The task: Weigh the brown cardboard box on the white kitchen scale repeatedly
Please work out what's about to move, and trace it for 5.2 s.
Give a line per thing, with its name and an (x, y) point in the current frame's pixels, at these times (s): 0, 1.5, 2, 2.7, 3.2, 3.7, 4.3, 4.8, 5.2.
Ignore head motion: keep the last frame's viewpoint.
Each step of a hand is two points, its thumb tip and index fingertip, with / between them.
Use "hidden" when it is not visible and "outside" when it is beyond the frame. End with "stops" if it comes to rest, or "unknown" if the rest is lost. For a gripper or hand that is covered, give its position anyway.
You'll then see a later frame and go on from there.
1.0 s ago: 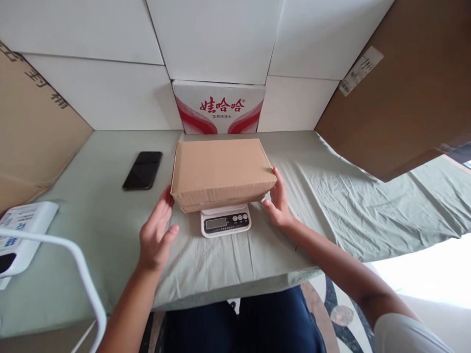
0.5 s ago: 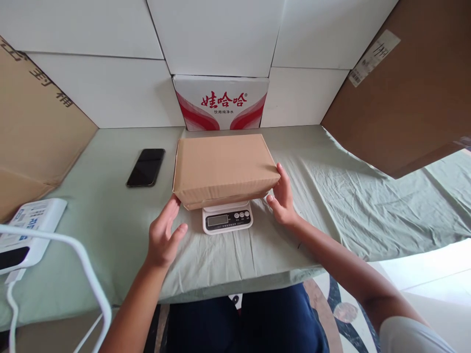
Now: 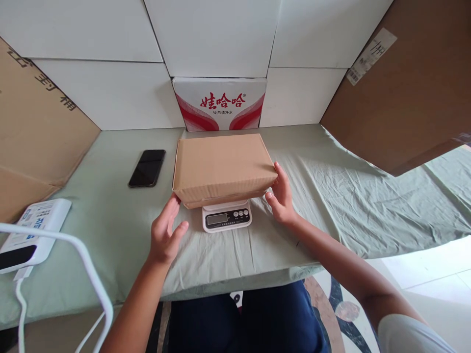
small brown cardboard box: (224, 170) (219, 143) (224, 149) (223, 170) (223, 170) (217, 138) (217, 144) (218, 145) (223, 155)
left hand: (187, 220)/(175, 194) (189, 163)/(187, 149) (189, 196)/(177, 170) (187, 217)/(174, 191) (183, 216)/(175, 190) unknown
right hand: (267, 195)/(275, 164) (248, 153)/(253, 134) (263, 176)/(274, 144) (265, 190)/(270, 162) (268, 188)/(271, 160) (252, 145)/(254, 124) (253, 150)/(257, 132) (248, 152)/(253, 131) (262, 179)/(275, 147)

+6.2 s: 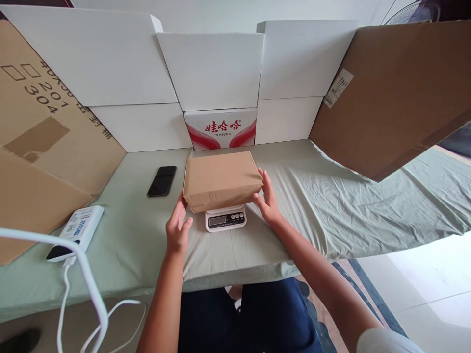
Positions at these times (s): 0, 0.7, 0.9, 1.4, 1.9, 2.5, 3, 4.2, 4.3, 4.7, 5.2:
small brown cardboard box: (222, 180) (222, 181) (222, 180) (216, 149) (217, 159) (219, 161) (219, 155) (221, 181) (222, 180) (221, 180) (218, 151)
left hand: (192, 216)/(181, 195) (194, 215)/(186, 195) (193, 215)/(186, 196) (190, 172)/(189, 160) (196, 176)/(195, 167) (187, 175)/(184, 166) unknown
right hand: (255, 194)/(263, 170) (257, 192)/(259, 170) (256, 193)/(257, 172) (248, 157)/(249, 139) (241, 165)/(244, 151) (246, 165)/(250, 151) (242, 168)/(249, 148) (253, 194)/(257, 170) (255, 193)/(259, 169) (254, 193)/(257, 171) (249, 164)/(251, 146)

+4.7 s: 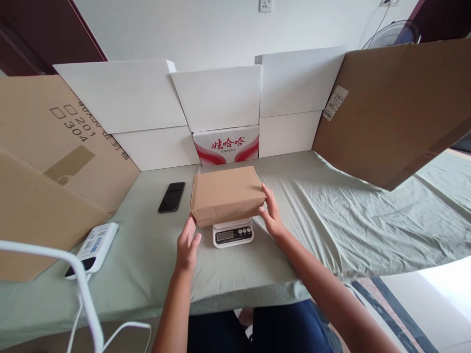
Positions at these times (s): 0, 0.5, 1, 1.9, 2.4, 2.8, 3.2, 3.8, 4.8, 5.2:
small brown cardboard box: (227, 195) (223, 168) (226, 175) (226, 176) (226, 176) (226, 175) (226, 176) (226, 185) (228, 196) (228, 196)
left hand: (199, 232)/(192, 212) (198, 198)/(193, 184) (205, 192)/(203, 182) (197, 192)/(193, 182) (199, 192)/(196, 183) (203, 191)/(202, 182) (205, 193)/(202, 181) (201, 226)/(189, 206) (200, 234)/(192, 215) (200, 234)/(191, 215)
right hand: (259, 207)/(261, 185) (253, 178)/(255, 161) (248, 180)/(250, 166) (254, 179)/(256, 167) (252, 179)/(252, 168) (250, 180)/(252, 167) (250, 181)/(252, 166) (257, 199)/(262, 177) (260, 209)/(262, 189) (261, 208)/(264, 188)

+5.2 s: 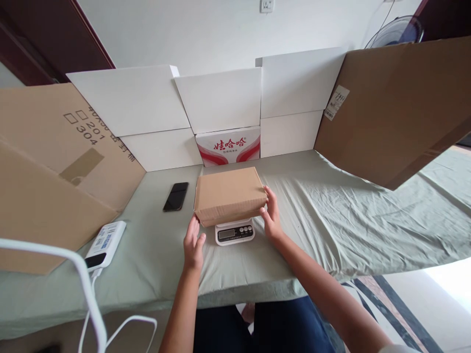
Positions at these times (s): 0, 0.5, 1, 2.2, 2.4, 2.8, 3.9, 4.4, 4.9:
small brown cardboard box: (230, 196) (230, 196) (229, 190) (228, 176) (228, 176) (228, 176) (228, 195) stops
left hand: (203, 232)/(195, 214) (202, 231)/(194, 213) (202, 225)/(193, 207) (203, 191)/(199, 182) (200, 191)/(196, 182) (206, 190)/(206, 183) (202, 226)/(195, 210) stops
right hand: (261, 208)/(264, 188) (262, 206)/(264, 187) (259, 197)/(263, 178) (252, 178)/(258, 165) (252, 179)/(257, 166) (248, 180)/(252, 167) (259, 206)/(261, 187) (260, 205)/(261, 187) (262, 205)/(264, 186)

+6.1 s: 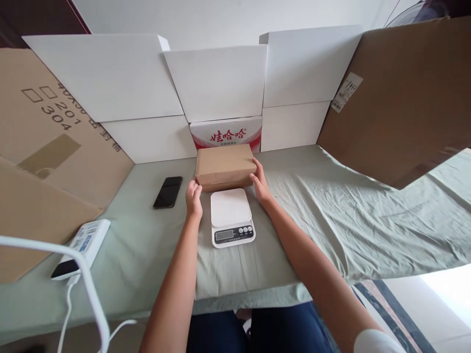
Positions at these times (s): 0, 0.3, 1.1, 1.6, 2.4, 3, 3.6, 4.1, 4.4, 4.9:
small brown cardboard box: (225, 168) (226, 169) (226, 170) (224, 167) (230, 192) (230, 193) (229, 189) (228, 167) (226, 169) (224, 170)
right hand: (251, 173)/(252, 159) (250, 173)/(251, 160) (253, 174)/(255, 160) (250, 177)/(253, 159) (266, 206)/(267, 184) (268, 206)/(271, 183) (266, 199)/(268, 176) (253, 172)/(257, 157) (251, 173)/(254, 159) (266, 170)/(272, 157)

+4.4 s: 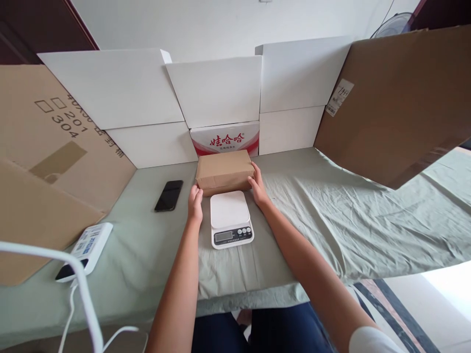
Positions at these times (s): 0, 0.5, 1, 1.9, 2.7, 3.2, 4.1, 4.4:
small brown cardboard box: (224, 173) (223, 173) (223, 173) (223, 169) (226, 191) stops
left hand: (202, 188)/(203, 182) (180, 189)/(178, 182) (198, 188)/(201, 183) (200, 191)/(203, 183) (198, 225)/(191, 207) (195, 227)/(190, 211) stops
right hand: (249, 175)/(251, 162) (263, 173)/(269, 160) (246, 180)/(249, 164) (246, 181)/(252, 162) (256, 207)/(263, 182) (258, 207)/(261, 185) (264, 204)/(268, 183) (263, 205)/(264, 184)

